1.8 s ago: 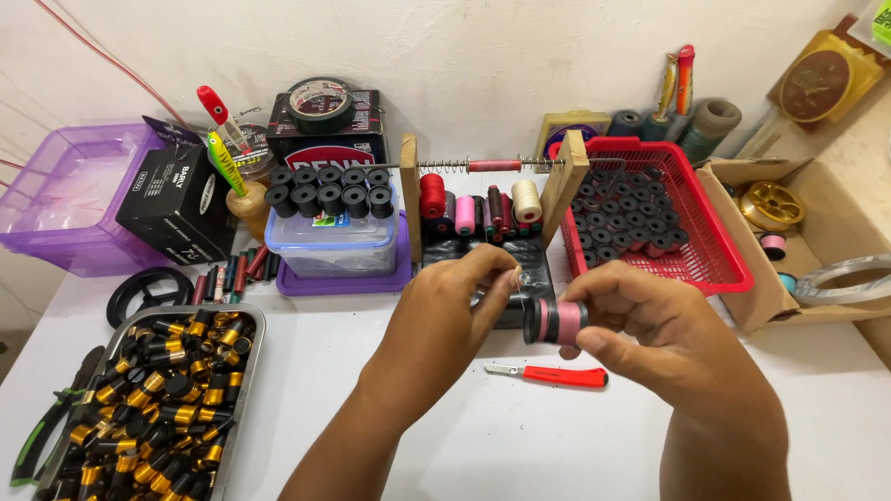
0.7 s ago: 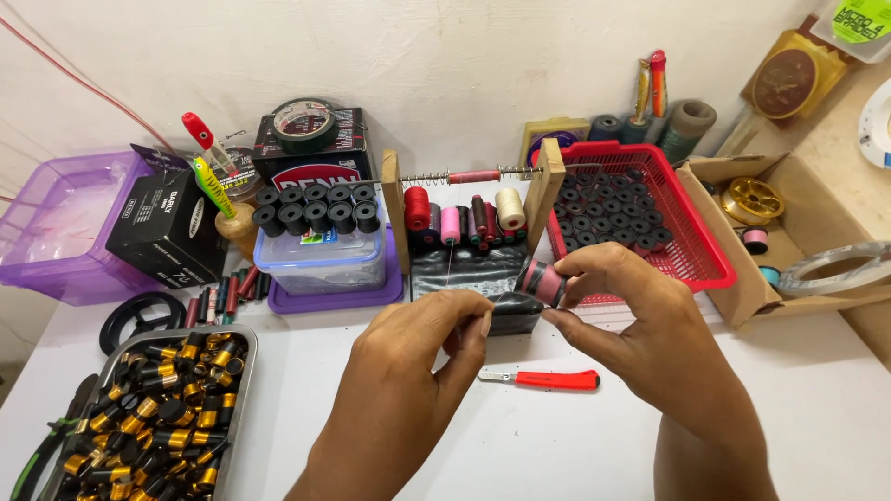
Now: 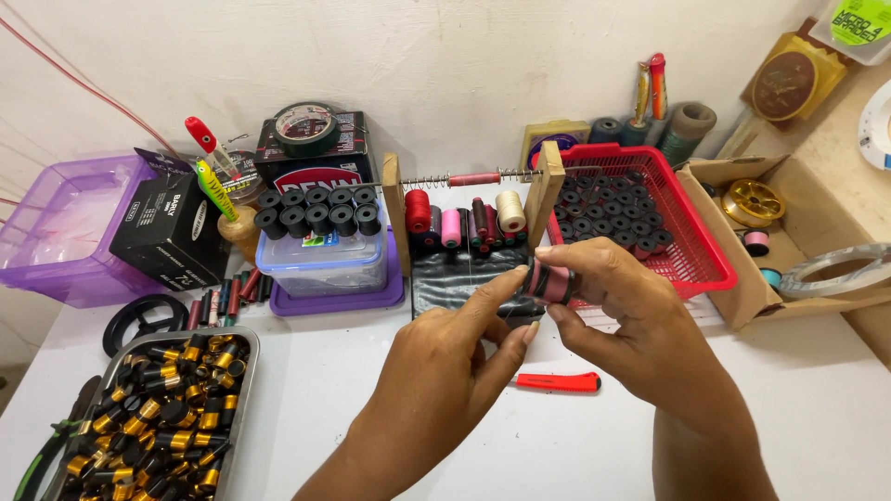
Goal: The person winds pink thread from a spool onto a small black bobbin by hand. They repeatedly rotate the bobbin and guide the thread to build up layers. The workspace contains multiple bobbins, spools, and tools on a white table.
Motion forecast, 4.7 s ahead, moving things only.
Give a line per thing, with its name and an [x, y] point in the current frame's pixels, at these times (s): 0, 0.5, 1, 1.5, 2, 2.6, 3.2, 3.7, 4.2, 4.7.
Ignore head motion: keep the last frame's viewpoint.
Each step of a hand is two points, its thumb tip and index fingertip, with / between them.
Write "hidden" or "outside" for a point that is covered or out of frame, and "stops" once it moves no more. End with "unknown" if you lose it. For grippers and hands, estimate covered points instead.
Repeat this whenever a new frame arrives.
left hand: [529, 337]/[526, 272] [534, 342]/[530, 277] [538, 345]/[533, 272] [539, 350]/[529, 266] [546, 350]/[531, 268] stops
right hand: [557, 313]/[539, 257] [554, 319]/[540, 269] [560, 304]/[542, 263] [536, 308]/[539, 259] [543, 301]/[540, 261] [559, 302]/[547, 259] [579, 288]/[554, 250] [578, 291]/[552, 247] [577, 291]/[559, 250] [578, 282]/[558, 258]

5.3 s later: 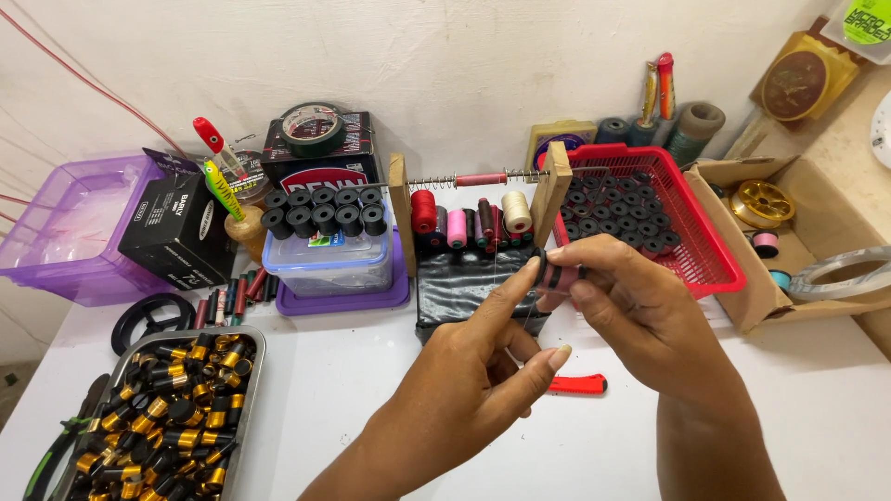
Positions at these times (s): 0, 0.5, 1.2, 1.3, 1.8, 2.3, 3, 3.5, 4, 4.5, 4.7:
right hand: [576, 290]/[551, 261] [584, 294]/[567, 248] [584, 294]/[570, 246] [587, 292]/[567, 248] [586, 296]/[569, 256] [591, 295]/[566, 262] [587, 293]/[560, 260] [594, 287]/[567, 260] [593, 292]/[570, 258] [593, 292]/[566, 263] [600, 290]/[570, 255]

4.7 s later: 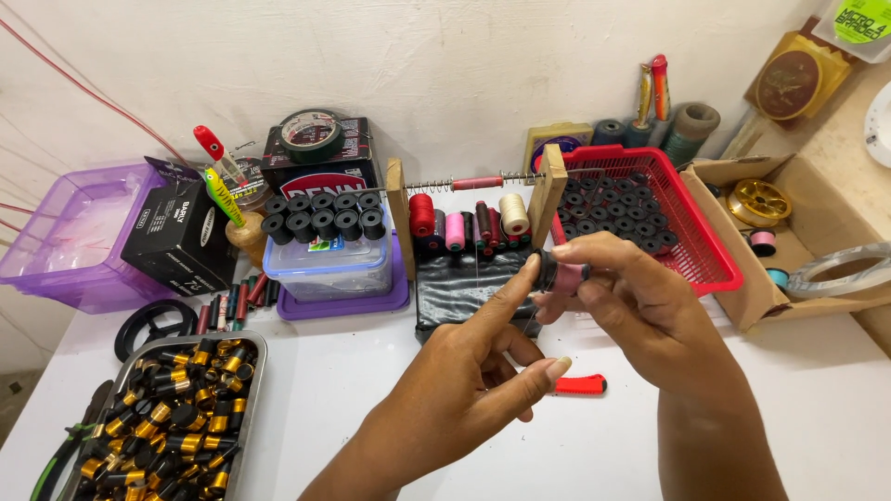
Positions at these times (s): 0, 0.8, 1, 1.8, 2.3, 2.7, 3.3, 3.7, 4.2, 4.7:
black bobbin wound with pink thread: [561, 276] [575, 245] [582, 244] [568, 302] [544, 417] [532, 310] [569, 253] [603, 231] [576, 264] [557, 302]
left hand: [560, 374]/[537, 256] [540, 336]/[544, 330] [531, 327]/[540, 332] [521, 300]/[543, 301] [452, 277]/[462, 246] [438, 311]/[435, 306] [475, 359]/[478, 358] [500, 337]/[495, 340] [502, 305]/[499, 312] [499, 291]/[494, 296]
right hand: [592, 291]/[562, 256] [591, 239]/[581, 231] [604, 231]/[590, 230] [596, 297]/[574, 283] [568, 424]/[540, 398] [538, 338]/[534, 314] [572, 285]/[582, 251] [611, 253]/[628, 225] [602, 276]/[597, 249] [582, 314]/[572, 284]

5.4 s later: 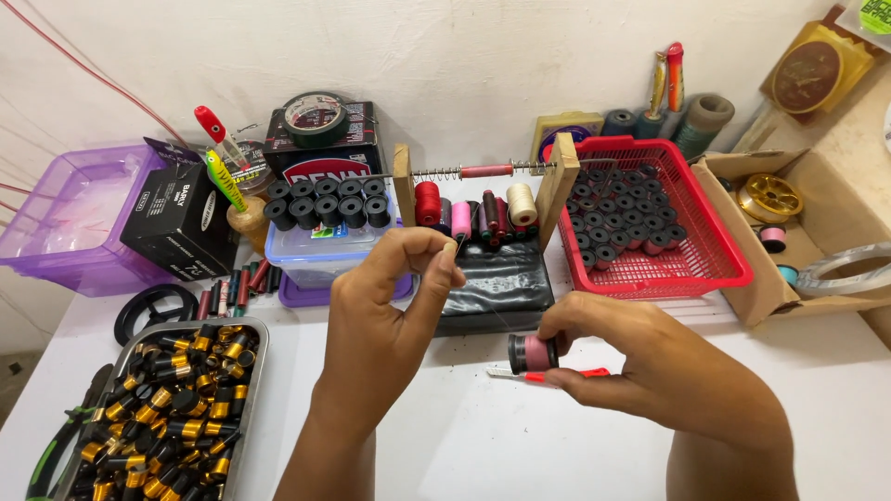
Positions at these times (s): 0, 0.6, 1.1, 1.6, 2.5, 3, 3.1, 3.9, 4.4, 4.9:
black bobbin wound with pink thread: [533, 354] [562, 279] [597, 250] [613, 259] [570, 319] [547, 380] [541, 358] [575, 274] [595, 260] [580, 285]
left hand: [451, 258]/[454, 257] [470, 330]/[474, 326] [491, 338]/[485, 345] [512, 319]/[511, 333] [512, 297]/[515, 293] [471, 265]/[478, 261] [465, 269]/[473, 267] [482, 350]/[485, 352] [505, 337]/[502, 342] [515, 317]/[512, 330]
right hand: [547, 381]/[544, 348] [566, 309]/[569, 285] [600, 280]/[615, 249] [634, 279]/[639, 251] [601, 331]/[589, 302] [575, 397]/[566, 372] [556, 386]/[555, 352] [578, 306]/[587, 276] [601, 288]/[619, 253] [603, 307]/[607, 274]

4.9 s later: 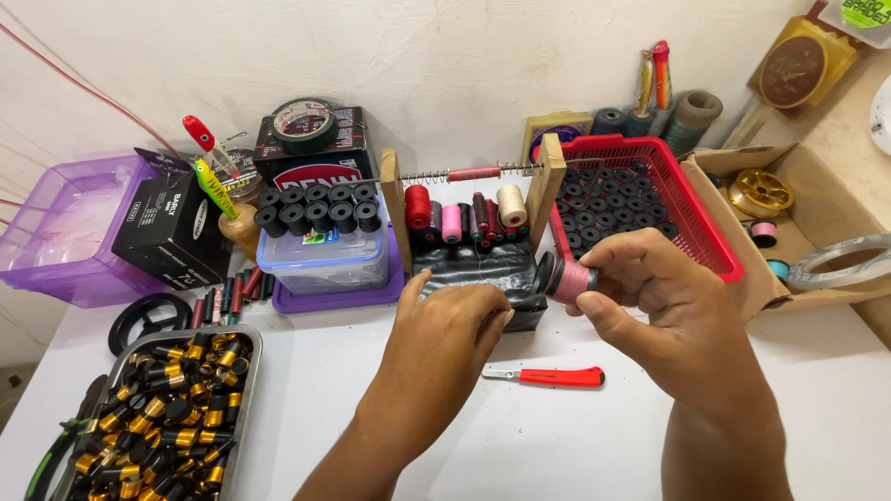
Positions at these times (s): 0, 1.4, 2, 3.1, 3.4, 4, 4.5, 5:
black bobbin wound with pink thread: [565, 280] [536, 306] [566, 259] [540, 321] [527, 366] [520, 336] [534, 294] [554, 272]
left hand: [503, 313]/[501, 326] [460, 292]/[462, 285] [478, 338]/[481, 343] [490, 296]/[492, 292] [482, 284]/[484, 280] [455, 292]/[458, 281] [467, 330]/[470, 331] [476, 338]/[471, 343]
right hand: [587, 301]/[591, 267] [549, 336]/[549, 308] [571, 293]/[588, 257] [563, 343]/[560, 303] [555, 386]/[544, 353] [532, 366]/[537, 336] [544, 325]/[548, 295] [558, 309]/[571, 273]

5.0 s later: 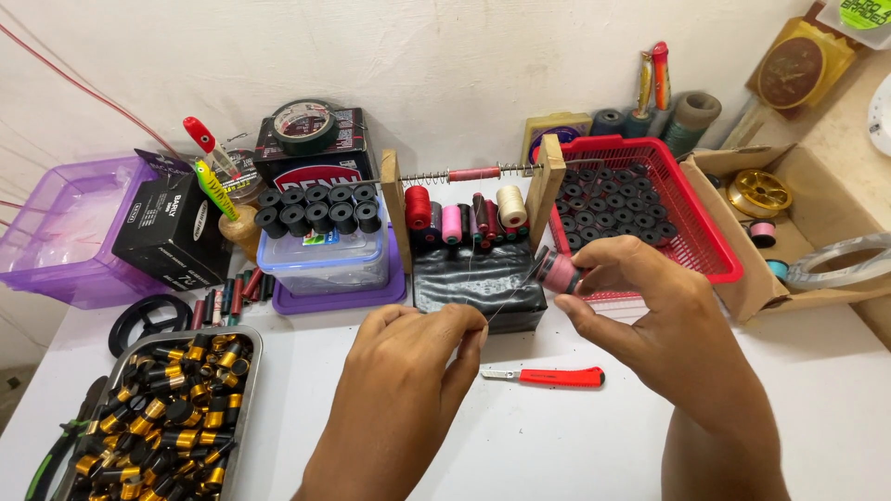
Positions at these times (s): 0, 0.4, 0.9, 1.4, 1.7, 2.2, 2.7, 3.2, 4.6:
black bobbin wound with pink thread: [557, 270] [572, 256] [556, 287] [545, 321] [538, 368] [527, 364] [537, 298] [563, 268] [544, 320]
left hand: [480, 335]/[475, 340] [489, 323]/[487, 332] [498, 305]/[489, 321] [492, 295]/[492, 299] [489, 276]/[490, 266] [456, 278]/[461, 263] [459, 323]/[465, 322] [473, 347]/[476, 351] [489, 285]/[495, 279]
right hand: [561, 306]/[574, 270] [582, 285]/[596, 247] [578, 313]/[580, 273] [571, 342]/[565, 300] [563, 387]/[553, 345] [551, 386]/[544, 359] [545, 332]/[556, 300] [569, 301]/[586, 268] [574, 343]/[568, 300]

